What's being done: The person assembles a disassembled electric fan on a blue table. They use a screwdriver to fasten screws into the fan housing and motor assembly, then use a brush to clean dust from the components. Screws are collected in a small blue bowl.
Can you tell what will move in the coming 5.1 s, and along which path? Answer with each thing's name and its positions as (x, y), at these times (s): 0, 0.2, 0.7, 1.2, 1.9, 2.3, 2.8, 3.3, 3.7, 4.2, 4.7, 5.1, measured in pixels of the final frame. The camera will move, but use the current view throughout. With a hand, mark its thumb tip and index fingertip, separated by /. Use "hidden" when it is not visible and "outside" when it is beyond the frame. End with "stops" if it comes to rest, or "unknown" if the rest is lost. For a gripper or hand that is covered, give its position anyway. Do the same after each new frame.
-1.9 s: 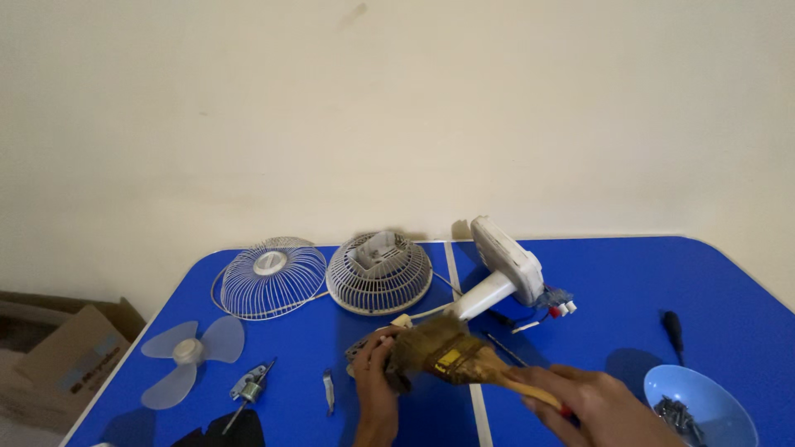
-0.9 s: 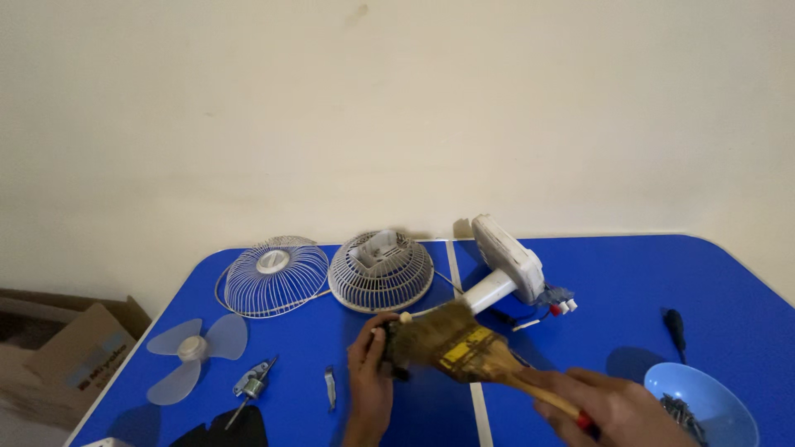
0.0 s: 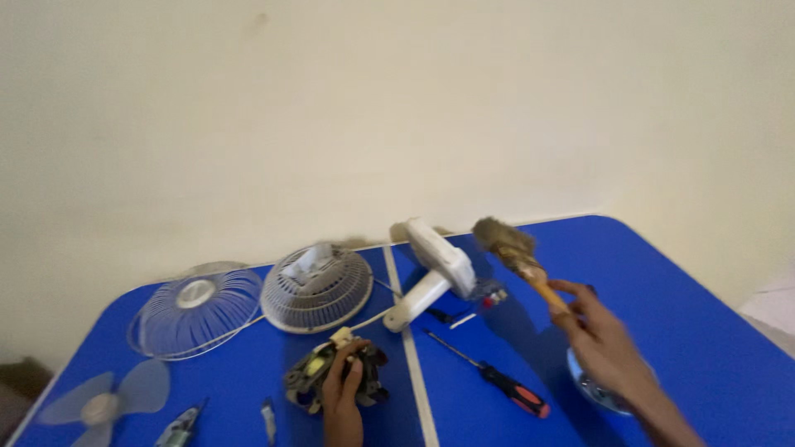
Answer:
black fan gearbox housing: (368, 372) (385, 377) (395, 375) (396, 378) (387, 386) (387, 386) (387, 386) (387, 386) (387, 386) (391, 382) stops
small metal bearing bracket: (178, 427) (178, 427) (178, 427) (178, 427) (178, 427) (182, 417) (192, 406) (182, 399) (273, 385) (424, 391) (435, 378) (449, 375)
left hand: (357, 359)/(367, 345) (376, 364)/(381, 352) (388, 367)/(389, 352) (395, 369)/(391, 353) (371, 411)/(348, 377) (171, 436)/(163, 415) (154, 427)/(162, 404) (162, 424)/(153, 415) (276, 404)/(269, 384) (413, 375)/(421, 368) (378, 358)/(397, 367) (390, 406)/(387, 338)
right hand: (550, 306)/(552, 283) (537, 305)/(540, 284) (523, 295)/(544, 274) (507, 304)/(524, 282) (419, 382)/(426, 350) (408, 401)/(410, 366) (406, 402)/(407, 370) (423, 386)/(425, 361) (430, 393)/(433, 366) (431, 404)/(437, 352) (446, 377)/(442, 363) (449, 365)/(447, 341)

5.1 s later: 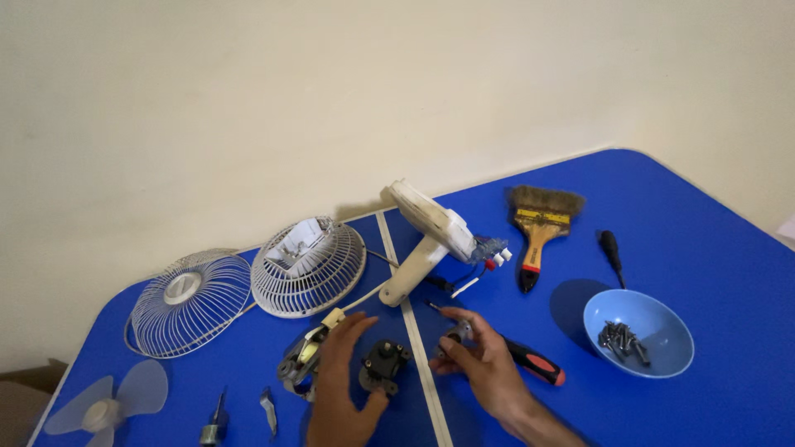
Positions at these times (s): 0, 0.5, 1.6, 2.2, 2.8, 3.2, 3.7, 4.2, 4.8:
black fan gearbox housing: (384, 365) (381, 374) (402, 371) (405, 370) (395, 379) (397, 378) (401, 378) (402, 375) (397, 380)
small metal bearing bracket: (455, 340) (440, 343) (423, 365) (420, 368) (412, 368) (414, 368) (417, 369) (417, 367) (414, 377)
left hand: (382, 392)/(373, 321) (402, 388)/(383, 347) (427, 402)/(407, 341) (434, 399)/(410, 336) (424, 394)/(399, 340) (428, 396)/(395, 344) (428, 400)/(401, 342) (430, 398)/(393, 327) (424, 395)/(400, 342)
right hand: (446, 340)/(444, 314) (442, 339)/(436, 320) (428, 359)/(430, 361) (426, 364)/(426, 364) (430, 369)/(416, 367) (434, 376)/(417, 364) (439, 376)/(420, 366) (439, 371)/(423, 362) (432, 374)/(417, 367)

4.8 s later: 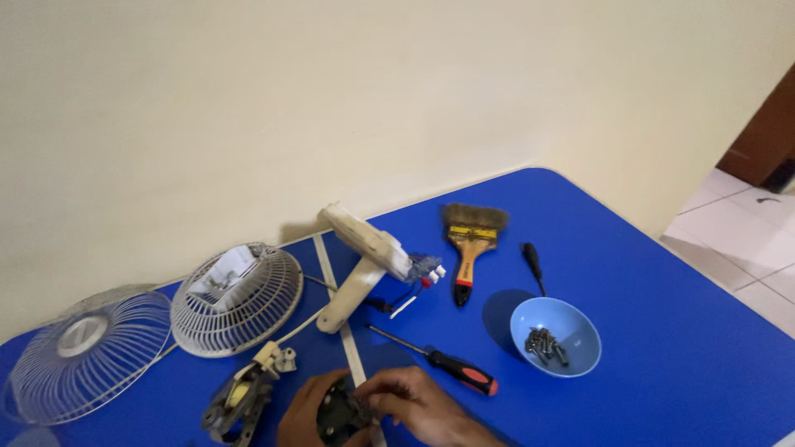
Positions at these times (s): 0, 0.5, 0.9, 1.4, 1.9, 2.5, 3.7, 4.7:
black fan gearbox housing: (339, 413) (354, 415) (354, 402) (388, 396) (403, 395) (404, 398) (407, 400) (413, 395)
small metal bearing bracket: (356, 407) (369, 409) (366, 398) (400, 387) (412, 384) (413, 387) (412, 389) (417, 383)
left hand: (368, 425)/(341, 372) (382, 418)/(352, 377) (379, 407)/(351, 373) (422, 408)/(385, 360) (434, 406)/(397, 354) (430, 406)/(397, 360) stops
right hand: (374, 403)/(359, 398) (393, 396)/(382, 393) (545, 339)/(539, 336) (560, 357)/(549, 352) (550, 358)/(542, 347) (441, 394)/(435, 384) (440, 399)/(436, 385) (435, 399)/(438, 385)

